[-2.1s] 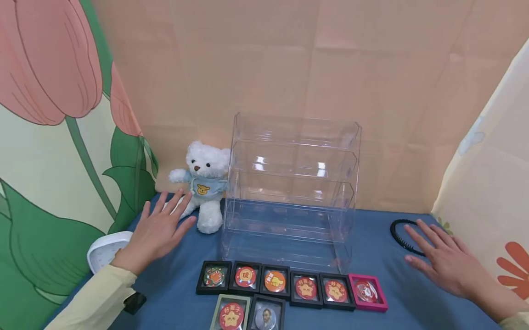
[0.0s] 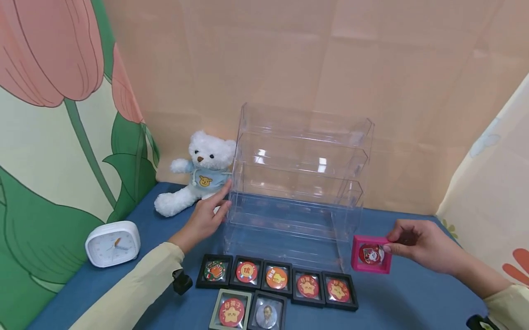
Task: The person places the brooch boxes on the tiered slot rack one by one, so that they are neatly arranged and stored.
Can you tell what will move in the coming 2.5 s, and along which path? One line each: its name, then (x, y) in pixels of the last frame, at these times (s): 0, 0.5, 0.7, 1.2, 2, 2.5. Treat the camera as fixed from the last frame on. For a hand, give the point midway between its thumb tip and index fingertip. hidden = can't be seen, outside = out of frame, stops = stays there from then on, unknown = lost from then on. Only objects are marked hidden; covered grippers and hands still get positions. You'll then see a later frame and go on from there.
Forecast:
pink brooch box: (371, 255) (312, 209) (299, 197) (277, 176) (272, 182) (256, 180)
right hand: (382, 248) (323, 205) (310, 195) (288, 174) (279, 179) (265, 177)

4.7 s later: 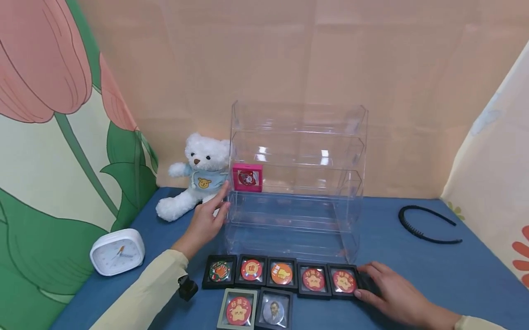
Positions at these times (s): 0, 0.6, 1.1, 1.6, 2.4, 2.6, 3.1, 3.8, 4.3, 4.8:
black box with red star brooch: (345, 281) (347, 283) (361, 290) (364, 274) (362, 234) (356, 224) (334, 197) (305, 174) (294, 176) (286, 181)
right hand: (350, 282) (352, 281) (368, 285) (375, 268) (377, 229) (370, 220) (347, 194) (316, 171) (303, 173) (294, 177)

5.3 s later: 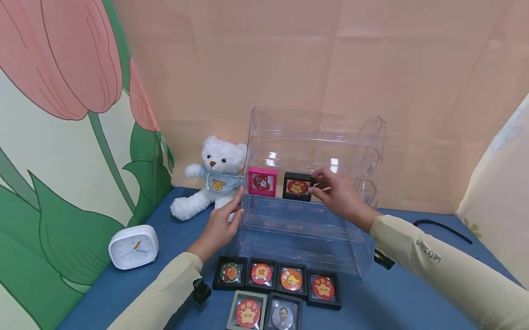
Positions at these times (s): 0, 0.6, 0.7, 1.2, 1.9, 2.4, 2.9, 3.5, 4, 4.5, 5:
black box with red star brooch: (323, 289) (323, 289) (323, 289) (323, 289) (323, 289) (323, 289) (323, 289) (324, 287) (333, 301) (341, 310) (347, 314)
right hand: (306, 185) (304, 184) (303, 185) (301, 185) (308, 186) (326, 246) (326, 285) (322, 285) (332, 290) (342, 304) (350, 303)

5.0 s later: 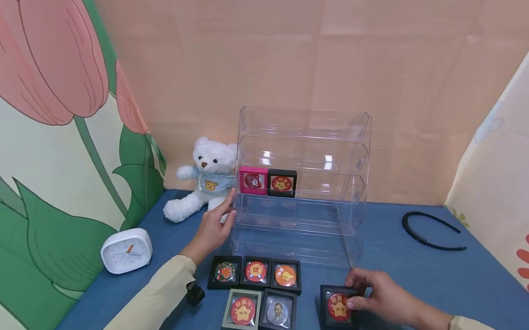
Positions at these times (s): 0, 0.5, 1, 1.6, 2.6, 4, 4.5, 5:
black box with red star brooch: (339, 307) (346, 301) (345, 263) (335, 217) (317, 177) (310, 186) stops
right hand: (342, 296) (353, 287) (355, 255) (347, 213) (326, 176) (317, 183) stops

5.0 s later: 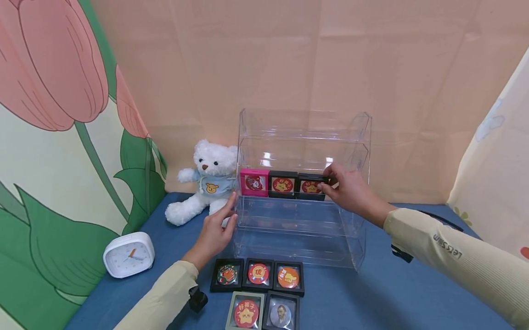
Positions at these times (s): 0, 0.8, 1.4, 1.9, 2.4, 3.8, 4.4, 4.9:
black box with orange brooch: (288, 278) (288, 278) (288, 276) (296, 278) (319, 288) (337, 308) (341, 298) (361, 236)
right hand: (317, 183) (302, 246) (291, 277) (300, 281) (325, 291) (341, 298) (348, 284) (371, 228)

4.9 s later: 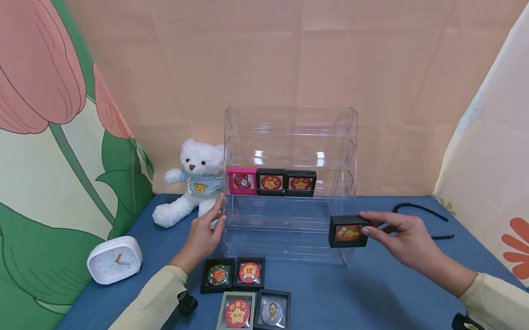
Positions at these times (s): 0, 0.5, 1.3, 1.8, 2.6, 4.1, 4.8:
black box with orange brooch: (349, 231) (351, 181) (340, 163) (334, 172) (330, 180) stops
right hand: (358, 223) (363, 175) (350, 158) (342, 166) (337, 174) (336, 180) (288, 270)

